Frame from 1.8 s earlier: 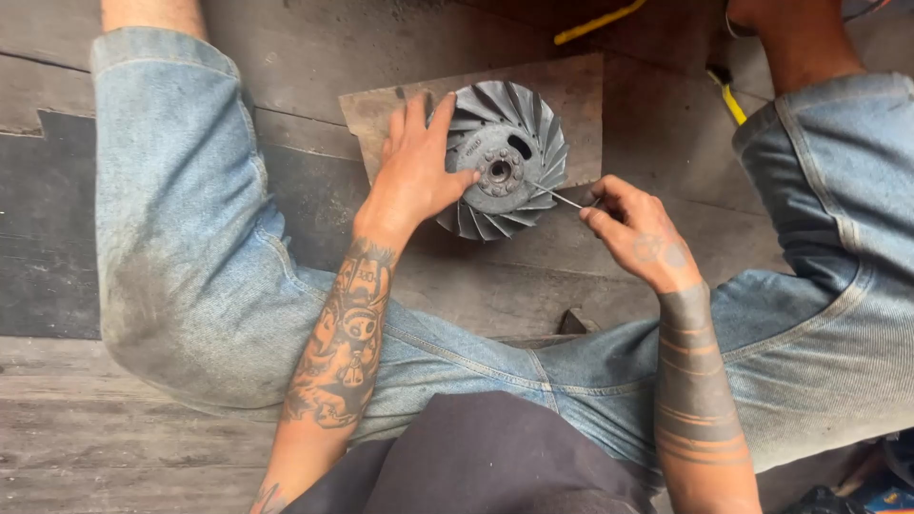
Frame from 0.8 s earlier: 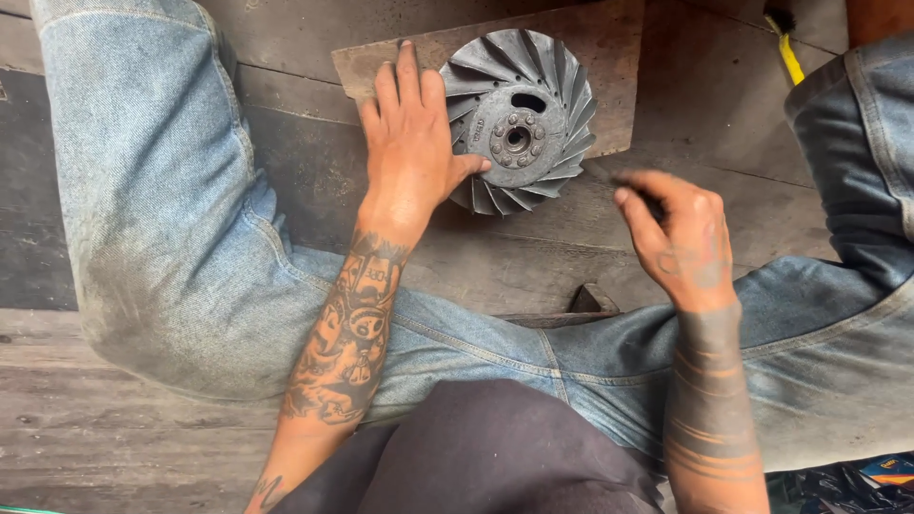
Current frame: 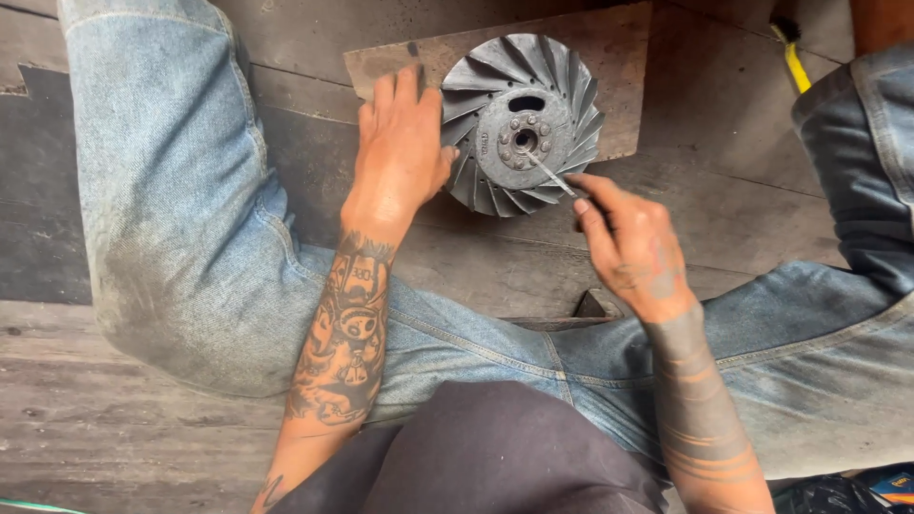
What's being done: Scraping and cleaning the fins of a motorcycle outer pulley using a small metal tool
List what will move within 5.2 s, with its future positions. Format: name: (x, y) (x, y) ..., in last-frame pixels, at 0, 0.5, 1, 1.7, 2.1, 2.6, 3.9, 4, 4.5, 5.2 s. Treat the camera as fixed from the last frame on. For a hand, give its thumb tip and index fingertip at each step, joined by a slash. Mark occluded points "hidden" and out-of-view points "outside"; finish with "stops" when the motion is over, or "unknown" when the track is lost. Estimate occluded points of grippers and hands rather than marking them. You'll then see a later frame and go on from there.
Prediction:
finned metal pulley: (521, 128) (520, 118) (516, 112) (527, 108) (527, 109) (530, 126) (536, 121) (535, 120) (536, 120) (532, 126)
black-handled screwdriver: (576, 196) (511, 193) (519, 186) (529, 184) (526, 177) (528, 189) (531, 192) (535, 193) (532, 193) (527, 195)
left hand: (443, 152)/(431, 107) (460, 149)/(428, 141) (471, 169)/(432, 172) (480, 162)/(434, 152) (479, 163)/(434, 147) (471, 160)/(424, 145) (467, 136)/(449, 91) (468, 137)/(449, 92) (461, 138)/(448, 87) (454, 142)/(449, 98)
right hand: (580, 204)/(570, 173) (536, 227)/(510, 182) (542, 212)/(511, 180) (552, 215)/(522, 176) (551, 211)/(518, 171) (556, 223)/(521, 186) (556, 221)/(525, 186) stops

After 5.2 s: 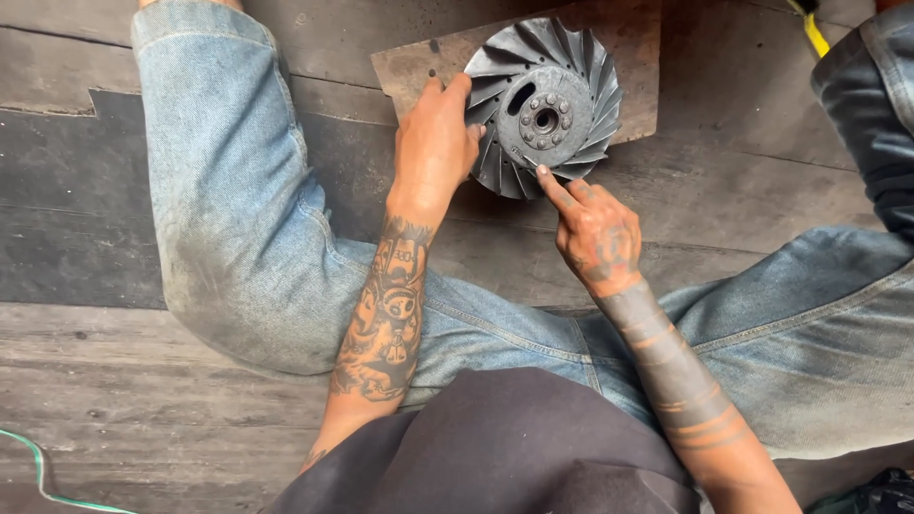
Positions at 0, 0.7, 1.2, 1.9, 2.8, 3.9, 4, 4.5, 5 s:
black-handled screwdriver: (541, 176) (545, 182) (560, 195) (556, 211) (563, 198) (555, 190) (554, 198) (560, 194) (554, 205)
left hand: (471, 131)/(464, 90) (469, 132)/(459, 93) (480, 135)/(461, 118) (485, 143)/(463, 121) (483, 141)/(461, 120) (485, 143)/(464, 124) (485, 143)/(464, 124) (486, 146)/(464, 127) (484, 147)/(462, 132)
right hand: (571, 203)/(542, 166) (579, 208)/(547, 176) (572, 218)/(559, 181) (560, 218)/(551, 186) (572, 210)/(548, 191) (560, 210)/(544, 192) (558, 216)/(543, 190) (570, 210)/(552, 192) (558, 215)/(548, 189)

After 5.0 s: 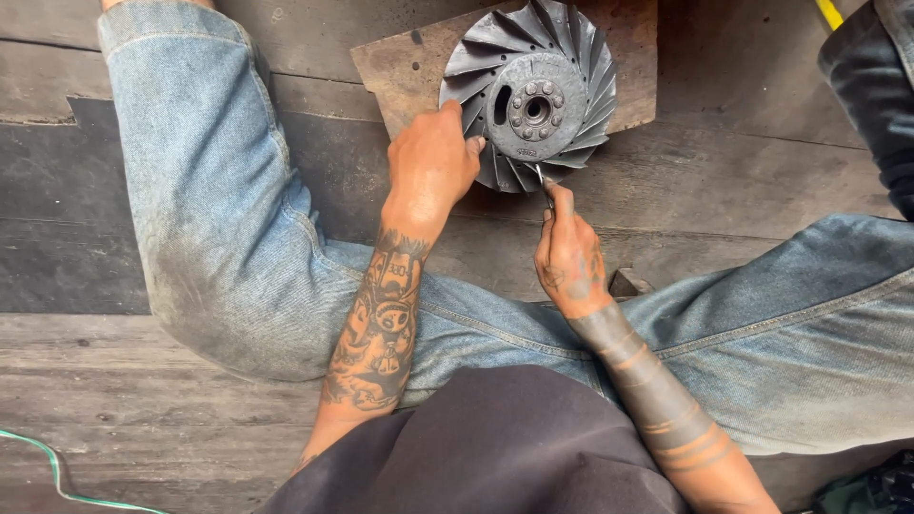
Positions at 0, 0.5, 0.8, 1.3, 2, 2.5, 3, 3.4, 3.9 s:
black-handled screwdriver: (550, 203) (564, 176) (552, 203) (567, 174) (574, 186) (566, 178) (564, 178) (561, 201) (568, 166)
left hand: (476, 142)/(454, 126) (479, 144)/(453, 132) (476, 145)/(452, 137) (480, 149)/(452, 144) (482, 153)/(453, 149) (483, 154)/(455, 148) (483, 156)/(457, 155) stops
right hand: (554, 213)/(544, 186) (573, 189)/(564, 164) (557, 210)/(547, 181) (577, 182)/(561, 181) (581, 191)/(565, 180) (581, 194)/(562, 175) (577, 196)/(560, 179) (568, 202)/(559, 175) (590, 184)/(566, 164)

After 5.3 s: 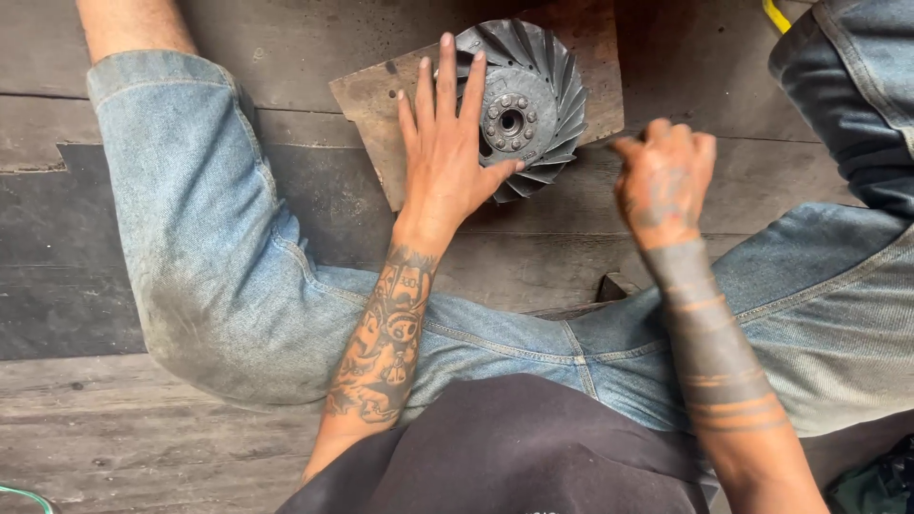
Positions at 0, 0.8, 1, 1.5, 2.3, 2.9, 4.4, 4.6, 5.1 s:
finned metal pulley: (506, 113) (504, 117) (506, 119) (505, 122) (489, 124) (467, 116) (479, 130) stops
black-handled screwdriver: (618, 150) (611, 153) (650, 129) (623, 180) stops
yellow wire brush: (777, 17) (777, 17) (777, 17) (764, 28) (705, 163) (635, 186) (615, 145) (654, 132) (630, 170)
left hand: (517, 165)/(476, 58) (510, 181)/(475, 59) (511, 184)/(477, 65) (510, 185)/(473, 69) (489, 185)/(453, 64) (488, 169)/(412, 81) (482, 184)/(412, 116) stops
right hand: (626, 160)/(608, 139) (615, 158)/(604, 146) (664, 134)/(657, 122) (751, 37)/(781, 24) (639, 150)/(648, 143) (586, 159)/(596, 152) (610, 119)/(619, 107) (624, 118)/(637, 109) (612, 146)/(621, 140)

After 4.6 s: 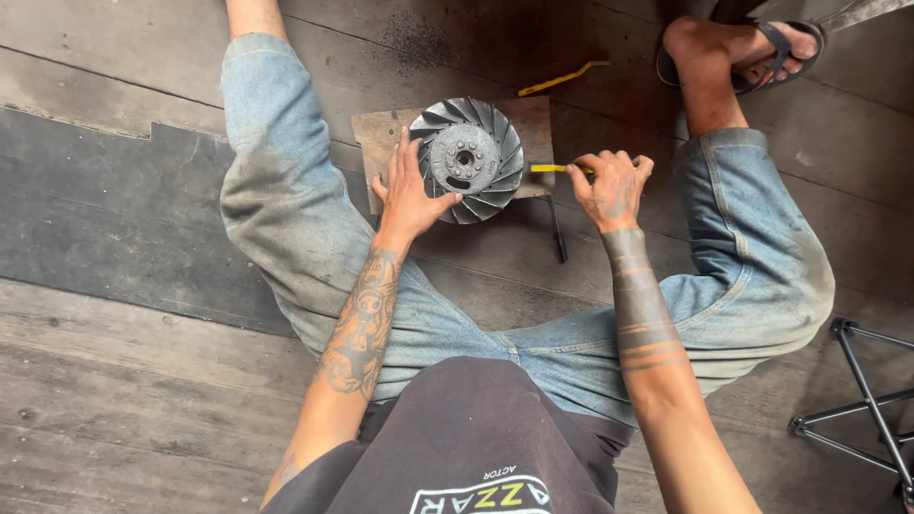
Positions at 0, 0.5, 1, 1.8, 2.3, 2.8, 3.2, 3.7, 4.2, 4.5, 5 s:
yellow wire brush: (577, 168) (560, 191) (557, 194) (579, 174) (585, 163) (575, 173) (567, 171) (582, 161) (577, 162) (549, 172) (540, 169)
left hand: (460, 198)/(420, 140) (463, 196)/(419, 139) (472, 197)/(422, 144) (477, 195)/(418, 150) (476, 192)/(417, 150) (472, 196)/(422, 158) (476, 197)/(424, 167) stops
right hand: (562, 174)/(571, 172) (554, 194)/(560, 192) (557, 189)/(564, 187) (570, 177)/(577, 176) (569, 168)/(575, 167) (561, 172)/(567, 171) (565, 166)/(572, 165) (573, 161)/(578, 160) (569, 160)/(574, 158) (546, 169)/(552, 167) (530, 172)/(547, 165)

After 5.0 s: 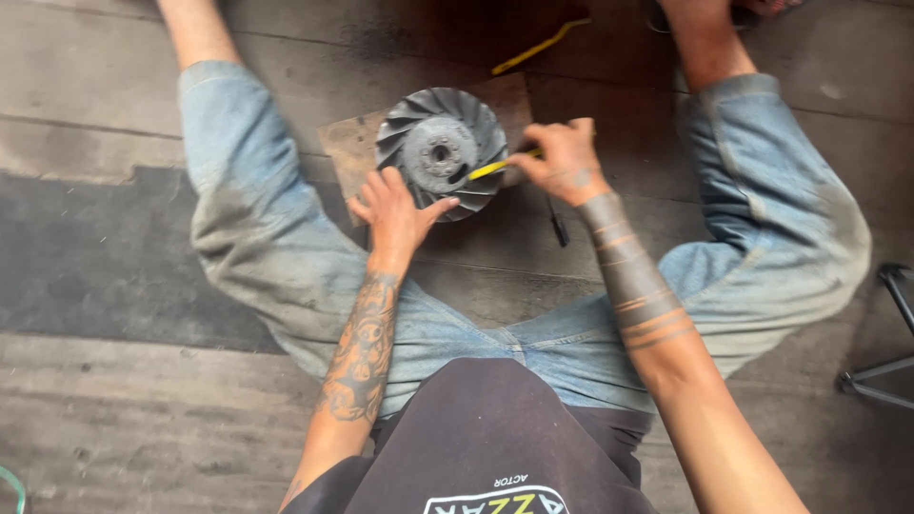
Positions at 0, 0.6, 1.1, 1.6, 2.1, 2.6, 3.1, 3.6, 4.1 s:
yellow wire brush: (517, 160) (522, 147) (539, 158) (539, 163) (518, 169) (494, 176) (505, 170) (515, 168) (522, 162)
left hand: (459, 205)/(400, 182) (448, 210)/(400, 190) (418, 172)/(376, 132) (446, 199)/(400, 129) stops
right hand: (509, 164)/(526, 154) (514, 149)/(530, 142) (533, 159)/(548, 154) (527, 165)/(541, 165) (518, 164)/(530, 161) (496, 168)/(507, 163) (502, 167)/(517, 162) (506, 169)/(522, 168) (517, 160)/(534, 158)

